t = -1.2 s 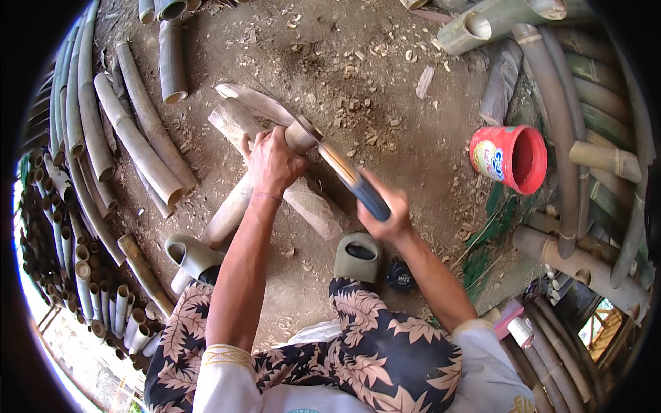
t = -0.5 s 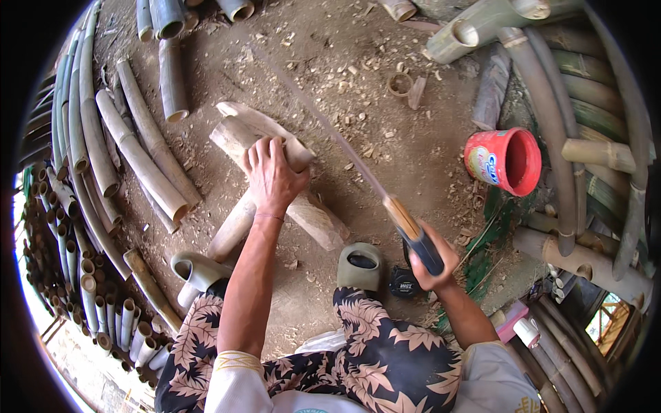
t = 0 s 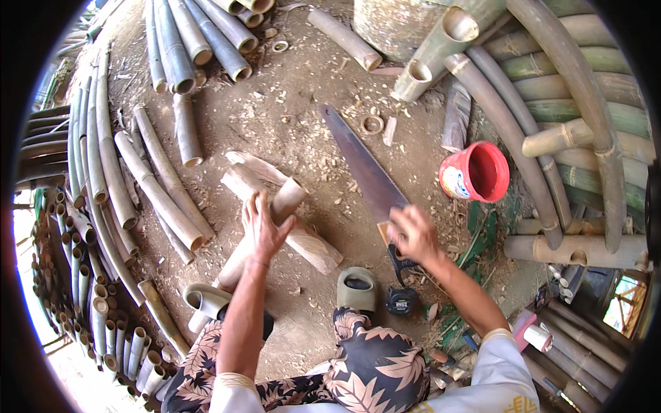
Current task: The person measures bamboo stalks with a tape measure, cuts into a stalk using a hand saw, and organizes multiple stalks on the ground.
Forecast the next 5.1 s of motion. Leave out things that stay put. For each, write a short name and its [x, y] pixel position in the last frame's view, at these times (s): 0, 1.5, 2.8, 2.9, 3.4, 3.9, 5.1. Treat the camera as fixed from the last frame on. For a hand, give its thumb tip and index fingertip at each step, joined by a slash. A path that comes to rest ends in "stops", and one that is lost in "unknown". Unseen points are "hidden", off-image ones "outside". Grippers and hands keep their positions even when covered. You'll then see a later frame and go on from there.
tan bamboo stalk: [253, 243] [253, 250] [212, 253] [186, 245] [169, 148] [174, 154] [174, 154]
pale bamboo stalk: [156, 193] [156, 193] [156, 193] [156, 193] [157, 176] [146, 210] [146, 210]
thin grey-brown bamboo stalk: [165, 227] [165, 227] [165, 227] [165, 227] [165, 227] [146, 187] [207, 194]
notched wooden support block: [294, 229] [294, 229] [294, 229] [294, 229] [294, 229] [266, 214] [278, 224]
left hand: [291, 219]/[262, 190] [227, 231]/[231, 232] [202, 273]/[200, 245] [185, 257]/[181, 233] [196, 215]/[192, 222] [193, 214]/[180, 215] [214, 307]/[201, 299]
right hand: [390, 229]/[392, 211] [283, 246]/[292, 252] [326, 250]/[275, 191] [307, 285]/[289, 232] [206, 203]/[210, 167] [314, 245]/[321, 207] [333, 267]/[344, 235]

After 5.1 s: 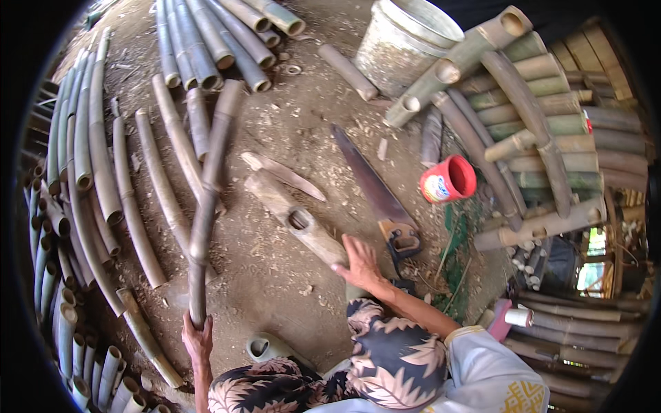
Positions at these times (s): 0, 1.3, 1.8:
black tape measure: [405, 286] [308, 285] [348, 210]
thin grey-brown bamboo stalk: [209, 196] [250, 273] [250, 273]
left hand: [209, 319]/[192, 310] [286, 298]/[288, 291] [188, 344]/[192, 344]
right hand: [337, 266]/[348, 234] [293, 316]/[282, 276] [355, 215]/[338, 197]

